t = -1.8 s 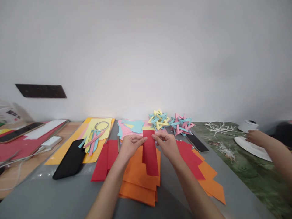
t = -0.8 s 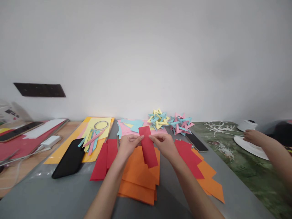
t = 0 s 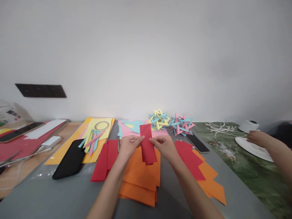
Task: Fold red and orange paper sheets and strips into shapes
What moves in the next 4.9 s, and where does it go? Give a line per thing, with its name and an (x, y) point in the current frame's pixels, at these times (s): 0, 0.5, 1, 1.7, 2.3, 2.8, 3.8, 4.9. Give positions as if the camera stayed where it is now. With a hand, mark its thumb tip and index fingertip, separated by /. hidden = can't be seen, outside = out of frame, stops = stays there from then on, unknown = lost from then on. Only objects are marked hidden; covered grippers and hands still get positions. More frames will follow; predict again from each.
folded red paper strip: (148, 144) (147, 140) (146, 139) (149, 141) (151, 147) (146, 138) (144, 130) (144, 127)
right hand: (150, 140)/(148, 143) (150, 138)/(149, 140) (149, 139)/(149, 141) (155, 133)/(153, 134) (160, 131)/(156, 131) (152, 137)/(150, 138) stops

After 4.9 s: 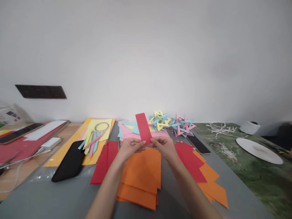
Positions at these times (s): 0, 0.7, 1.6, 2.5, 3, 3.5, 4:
folded red paper strip: (144, 129) (148, 138) (143, 133) (147, 147) (148, 153) (149, 155) (149, 157)
right hand: (151, 139)/(150, 141) (151, 140)/(150, 142) (148, 144)/(148, 147) (152, 141)/(151, 141) (152, 140)/(151, 140) (151, 141)/(150, 141) (151, 140)/(149, 141)

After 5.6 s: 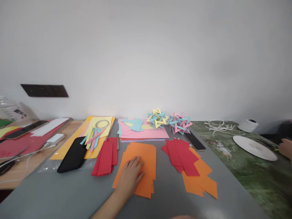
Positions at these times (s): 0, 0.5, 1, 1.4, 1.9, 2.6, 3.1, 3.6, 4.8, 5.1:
orange paper sheet: (142, 161) (140, 163) (141, 154) (141, 147) (139, 142) (131, 142) (132, 143) (131, 143) (139, 147) (140, 146)
left hand: (144, 172)/(146, 164) (131, 157)/(124, 149) (133, 144)/(135, 143) (132, 139)/(133, 137) (128, 138)/(129, 137) (126, 139)/(135, 135) (130, 139)/(135, 136) (132, 140)/(133, 138) (143, 155)/(142, 139) (145, 155)/(145, 142)

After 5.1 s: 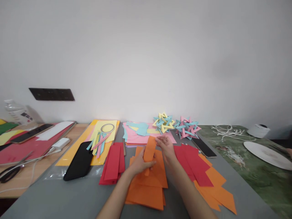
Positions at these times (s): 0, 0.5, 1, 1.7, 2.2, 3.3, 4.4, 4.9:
orange paper sheet: (149, 153) (149, 159) (151, 153) (152, 154) (149, 153) (153, 155) stops
left hand: (155, 163)/(154, 148) (146, 146)/(147, 143) (146, 142)/(143, 139) (148, 140)/(147, 140) (146, 140)/(145, 135) (150, 142)/(148, 139) (150, 140)/(149, 137) (150, 139)/(149, 136)
right hand: (157, 140)/(158, 137) (150, 147)/(149, 143) (156, 139)/(155, 136) (156, 139)/(155, 137) (156, 139)/(155, 137) (159, 139)/(157, 137) (160, 138)/(159, 136) (160, 138)/(159, 136)

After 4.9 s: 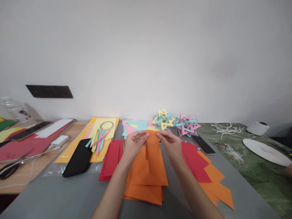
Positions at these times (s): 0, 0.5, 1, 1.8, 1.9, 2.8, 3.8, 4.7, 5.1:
orange paper sheet: (153, 151) (154, 153) (154, 153) (153, 156) (153, 157) (154, 156) (152, 148) (153, 147) (153, 144)
left hand: (149, 136)/(148, 133) (149, 135)/(147, 133) (149, 135)/(148, 134) (149, 137)/(148, 136) (149, 136)/(148, 136) (149, 137)/(149, 136) (150, 140)/(148, 140) stops
right hand: (159, 135)/(158, 133) (159, 135)/(157, 135) (159, 135)/(158, 135) (158, 136)/(157, 135) (158, 136)/(157, 135) (157, 136)/(156, 138) (155, 138)/(154, 140) (156, 136)/(154, 137) (155, 137)/(152, 138)

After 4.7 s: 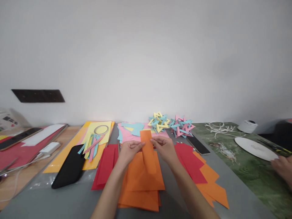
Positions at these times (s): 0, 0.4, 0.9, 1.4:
orange paper sheet: (148, 151) (148, 148) (145, 145) (144, 140)

